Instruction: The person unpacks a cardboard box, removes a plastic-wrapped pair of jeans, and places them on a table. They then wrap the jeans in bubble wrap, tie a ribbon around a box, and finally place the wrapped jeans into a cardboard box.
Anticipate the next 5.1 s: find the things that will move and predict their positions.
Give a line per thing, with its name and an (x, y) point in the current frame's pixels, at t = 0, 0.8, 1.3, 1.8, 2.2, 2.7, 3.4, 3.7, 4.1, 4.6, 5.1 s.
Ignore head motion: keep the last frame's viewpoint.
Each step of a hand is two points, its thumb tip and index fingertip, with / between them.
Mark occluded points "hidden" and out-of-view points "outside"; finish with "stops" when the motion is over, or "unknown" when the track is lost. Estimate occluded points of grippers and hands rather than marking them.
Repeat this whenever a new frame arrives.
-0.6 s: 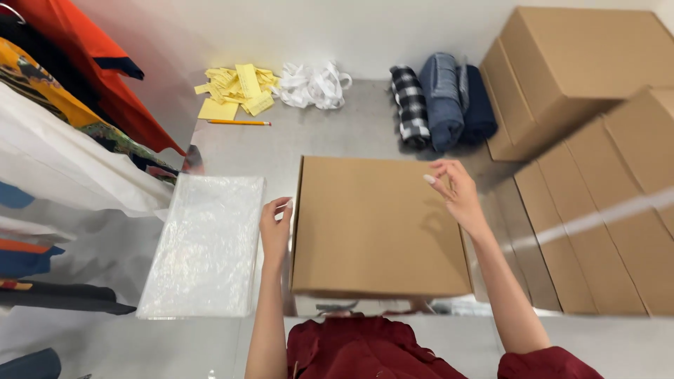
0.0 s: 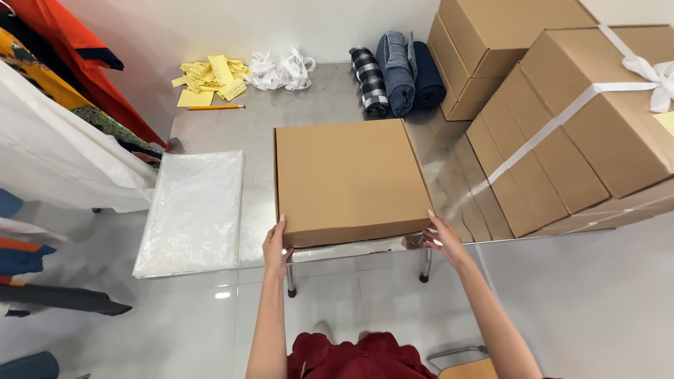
brown cardboard box with hinged lid: (351, 181) (365, 189) (367, 190) (373, 162) (361, 120) (369, 116) stops
left hand: (286, 213)/(281, 223) (283, 226)/(285, 235) (277, 252)/(284, 248) (290, 151)/(277, 146) (280, 91)/(277, 88) (302, 80)/(299, 71) (310, 96)/(307, 91) (321, 139)/(321, 138) (327, 147)/(314, 140) (325, 151)/(312, 147) (326, 155)/(313, 150)
right hand: (428, 210)/(430, 218) (448, 219)/(440, 231) (469, 222)/(454, 237) (500, 122)/(463, 136) (426, 101)/(448, 89) (434, 118)/(437, 129) (438, 127)/(443, 121) (425, 161)/(429, 157) (422, 170)/(422, 165) (415, 174)/(415, 170) (415, 173)/(415, 170)

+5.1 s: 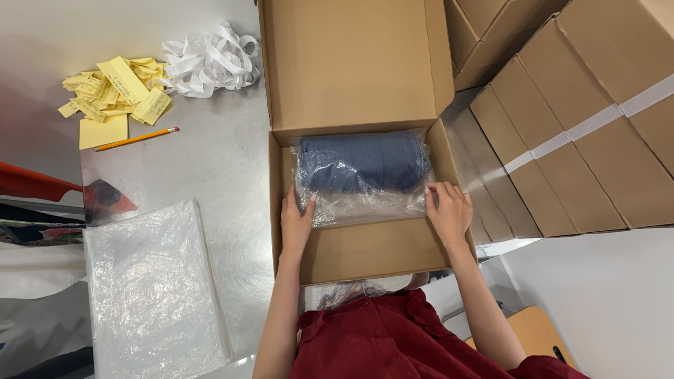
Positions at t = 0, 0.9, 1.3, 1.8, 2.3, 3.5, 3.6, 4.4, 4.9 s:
plastic-wrapped blue jeans: (363, 176) (363, 176) (363, 175) (367, 169) (362, 163) (529, 178) (516, 173) stops
left hand: (313, 196)/(293, 186) (310, 197)/(302, 202) (311, 198)/(301, 202) (314, 194)/(308, 202) (306, 175)/(301, 175) (409, 157)/(412, 157) (413, 157)/(416, 157) (382, 150)/(382, 153) (273, 83)/(253, 97)
right hand: (430, 193)/(429, 189) (424, 194)/(430, 182) (401, 211)/(425, 169) (394, 218)/(378, 187) (388, 174)/(375, 172) (588, 172)/(588, 172) (571, 167)/(568, 168) (453, 179)/(472, 151) (443, 176)/(443, 166)

